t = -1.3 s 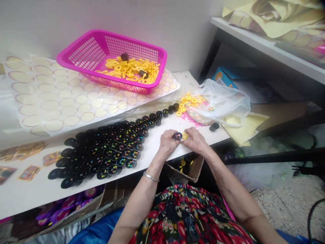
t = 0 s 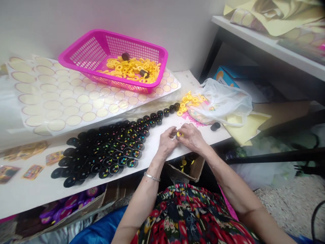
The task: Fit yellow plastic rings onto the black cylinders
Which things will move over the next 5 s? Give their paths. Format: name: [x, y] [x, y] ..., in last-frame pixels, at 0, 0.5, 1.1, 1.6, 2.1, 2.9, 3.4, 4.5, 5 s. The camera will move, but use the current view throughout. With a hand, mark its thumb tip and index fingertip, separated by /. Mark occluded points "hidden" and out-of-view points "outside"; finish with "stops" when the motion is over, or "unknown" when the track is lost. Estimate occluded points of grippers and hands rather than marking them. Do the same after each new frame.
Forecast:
black cylinder: [174, 134] [179, 136] [180, 140] [180, 137] [178, 136] [180, 137] [183, 145] hidden hidden
yellow plastic ring: [179, 134] [181, 136] [182, 139] [181, 137] [181, 135] [182, 137] [185, 143] [205, 176] [197, 169]
left hand: [178, 139]/[177, 128] [178, 129]/[179, 136] [180, 130]/[181, 134] [179, 130]/[180, 135] [178, 137]/[179, 128] [182, 136]/[183, 137] [186, 150]/[186, 144] [204, 182]/[205, 182] [189, 173]/[196, 172]
right hand: [180, 137]/[178, 135] [184, 133]/[182, 129] [182, 130]/[180, 135] [182, 129]/[180, 136] [186, 138]/[184, 140] [183, 131]/[183, 137] [188, 154]/[189, 145] [205, 187]/[199, 170] [193, 174]/[188, 164]

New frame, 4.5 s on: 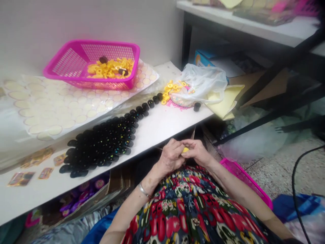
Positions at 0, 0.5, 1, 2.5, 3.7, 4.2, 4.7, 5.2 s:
black cylinder: [156, 100] [156, 100] hidden [159, 120] stops
left hand: [185, 155]/[186, 156] [174, 152]/[180, 150] [156, 102]/[156, 100] [162, 124]/[161, 119] stops
right hand: [183, 157]/[180, 146] [177, 152]/[174, 145] unknown

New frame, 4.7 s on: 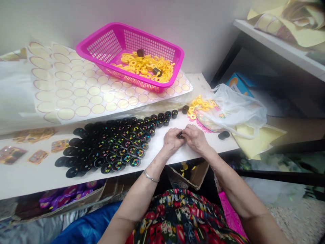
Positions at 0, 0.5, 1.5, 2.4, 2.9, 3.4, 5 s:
yellow plastic ring: [191, 133] [191, 133] [192, 135] [182, 134] stops
left hand: [183, 139]/[185, 135] [184, 140]/[184, 134] [184, 139]/[184, 134] [185, 138]/[184, 135] [180, 134]/[183, 132] [183, 133]/[184, 131] [183, 139]/[181, 128]
right hand: [184, 134]/[182, 136] [190, 127]/[188, 128] [194, 131]/[193, 135] [181, 136]/[182, 134] [182, 134]/[181, 131] [186, 128]/[184, 133] [188, 140]/[187, 137]

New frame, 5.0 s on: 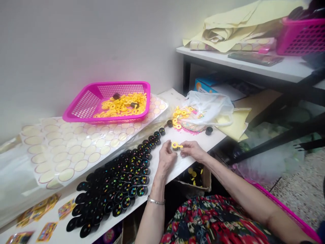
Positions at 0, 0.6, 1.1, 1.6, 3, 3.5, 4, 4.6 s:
yellow plastic ring: [176, 145] [187, 157] [195, 169] hidden hidden hidden hidden hidden
black cylinder: [170, 123] [170, 123] [170, 123] [170, 124] [176, 143] stops
left hand: [178, 150]/[172, 142] [191, 159]/[191, 157] [194, 173]/[199, 173] [172, 129]/[172, 125] [179, 147]/[178, 142] stops
right hand: [180, 150]/[179, 148] [186, 163]/[182, 156] [195, 176]/[190, 168] [191, 178]/[191, 179] [180, 131]/[180, 133] [183, 140]/[182, 142] [178, 140]/[177, 142] [176, 139]/[175, 140]

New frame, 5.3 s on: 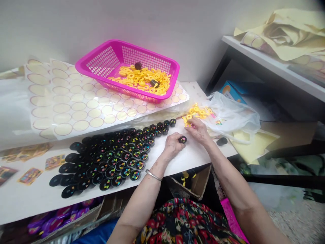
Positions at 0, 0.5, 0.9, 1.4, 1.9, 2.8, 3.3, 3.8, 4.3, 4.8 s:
black cylinder: [182, 140] [182, 139] [182, 139] [181, 137] [179, 137] [184, 140] [184, 140] [193, 162] hidden hidden
yellow plastic ring: [188, 122] [194, 143] [193, 144] [187, 136] [181, 135] [184, 139] [185, 138] [194, 162] [198, 175] [198, 185]
left hand: [183, 144]/[185, 140] [183, 144]/[185, 139] [184, 144]/[185, 140] [187, 144]/[184, 137] [184, 143]/[181, 131] [185, 133]/[184, 139] [190, 143]/[189, 139] [199, 172]/[198, 162] [197, 180]/[203, 177] [192, 173]/[198, 164]
right hand: [186, 127]/[186, 124] [197, 142]/[196, 141] [198, 143]/[194, 145] [188, 140]/[188, 137] [183, 141]/[181, 140] [186, 132]/[184, 138] [186, 135]/[188, 139] [198, 152]/[192, 157] [200, 184]/[190, 169] [197, 194]/[188, 180]

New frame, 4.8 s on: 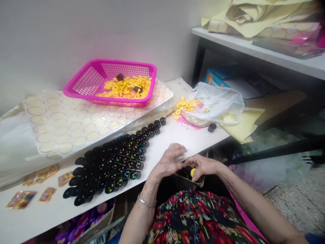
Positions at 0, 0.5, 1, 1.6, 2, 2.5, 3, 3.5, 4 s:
black cylinder: [162, 121] [170, 127] [177, 134] [177, 135] [177, 136] [178, 136] [178, 136] [177, 137] [172, 137]
yellow plastic ring: hidden hidden hidden hidden hidden hidden [177, 113] [177, 134] [173, 137]
left hand: [184, 162]/[188, 153] [165, 123]/[166, 122] [181, 138]/[178, 133] [180, 139]/[180, 135] [181, 138]/[180, 135] [182, 138]/[179, 135] [183, 140]/[179, 134] [185, 139]/[179, 134] [180, 140]/[176, 138]
right hand: [192, 181]/[184, 170] [189, 159]/[187, 159] [190, 129]/[187, 130] [180, 133]/[180, 135] [180, 135]/[179, 138] [179, 120]/[177, 124] [177, 117]/[176, 116] [179, 133]/[178, 130] [175, 133]/[174, 135]

